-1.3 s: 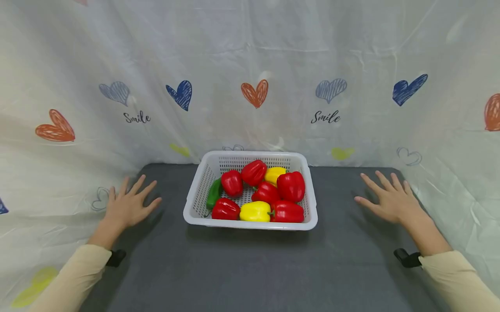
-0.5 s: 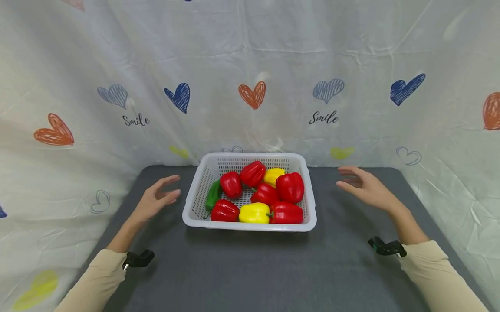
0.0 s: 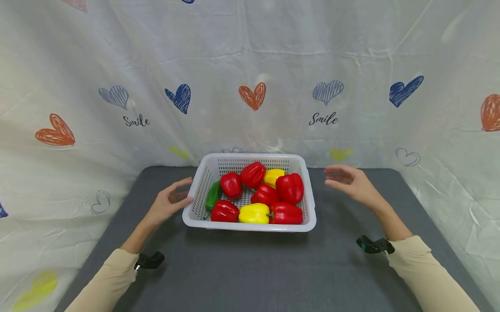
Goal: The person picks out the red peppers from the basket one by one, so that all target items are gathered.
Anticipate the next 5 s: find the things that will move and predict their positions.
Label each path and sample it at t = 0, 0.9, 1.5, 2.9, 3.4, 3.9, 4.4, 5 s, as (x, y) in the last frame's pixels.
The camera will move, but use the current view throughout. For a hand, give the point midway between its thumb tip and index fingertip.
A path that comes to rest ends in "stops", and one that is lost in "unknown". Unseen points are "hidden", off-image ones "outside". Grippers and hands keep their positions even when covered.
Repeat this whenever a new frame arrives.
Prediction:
red bell pepper: (290, 188) (290, 188) (289, 188) (290, 186) (292, 179) (297, 173) (312, 171) (329, 169)
right hand: (325, 176) (300, 179) (283, 184) (283, 185) (286, 176) (293, 169) (305, 167) (323, 164)

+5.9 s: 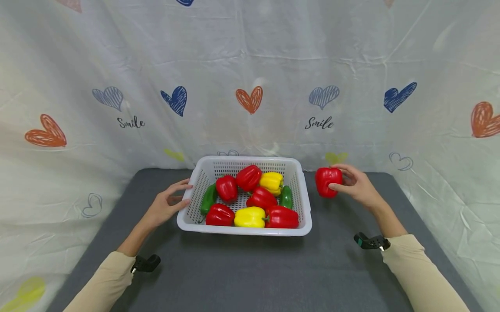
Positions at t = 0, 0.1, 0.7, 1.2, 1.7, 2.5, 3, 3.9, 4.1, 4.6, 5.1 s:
right hand: (329, 176) (330, 177) (329, 177) (330, 177) (333, 176) (340, 170) (334, 168) (317, 178) (315, 181) (309, 187) (298, 192)

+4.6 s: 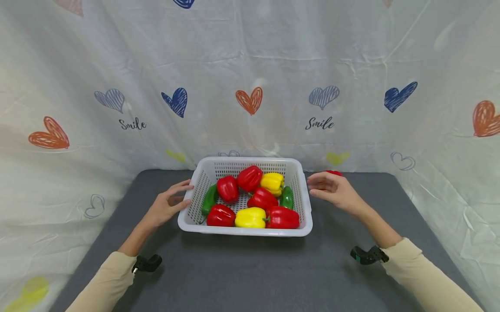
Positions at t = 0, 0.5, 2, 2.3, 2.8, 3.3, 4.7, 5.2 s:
red bell pepper: (283, 218) (283, 218) (283, 218) (283, 219) (283, 217) (283, 209) (296, 195) (308, 190)
right hand: (309, 187) (298, 192) (268, 214) (268, 216) (270, 218) (273, 207) (292, 191) (307, 186)

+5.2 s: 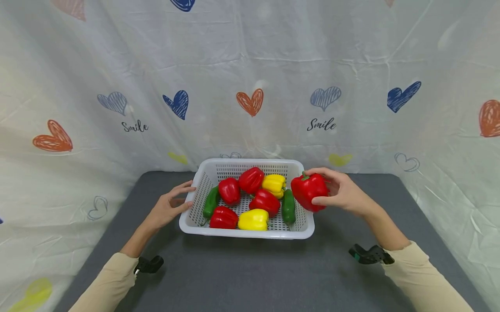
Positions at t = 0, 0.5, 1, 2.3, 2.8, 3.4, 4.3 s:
red bell pepper: (310, 192) (325, 191) (334, 191) (359, 188) (363, 186) (361, 185) (359, 187)
right hand: (308, 188) (324, 186) (334, 189) (364, 183) (369, 179) (367, 178) (362, 183)

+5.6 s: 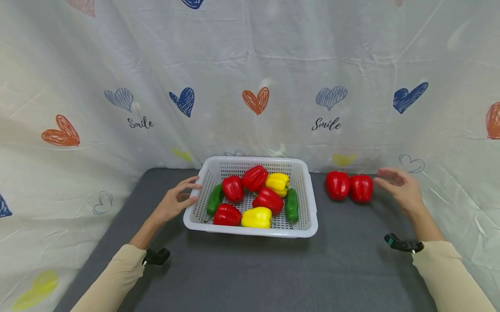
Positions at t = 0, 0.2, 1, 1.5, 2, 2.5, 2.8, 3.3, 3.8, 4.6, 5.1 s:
red bell pepper: (255, 179) (255, 179) (255, 179) (255, 179) (255, 179) (255, 179) (255, 179) (254, 180) (253, 178) (257, 167) (261, 164)
right hand: (375, 176) (369, 173) (317, 167) (292, 165) (274, 163) (261, 167) (257, 170) (253, 173) (251, 173) (258, 163) (262, 160)

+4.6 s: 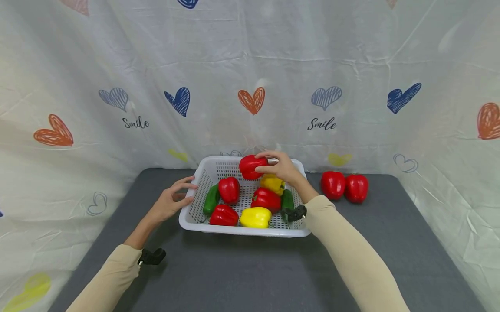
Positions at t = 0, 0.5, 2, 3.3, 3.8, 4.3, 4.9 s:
red bell pepper: (253, 167) (257, 164) (296, 163) (333, 173) (351, 176) (375, 177) (389, 182)
right hand: (254, 163) (258, 159) (294, 158) (331, 167) (354, 170) (380, 170) (394, 174)

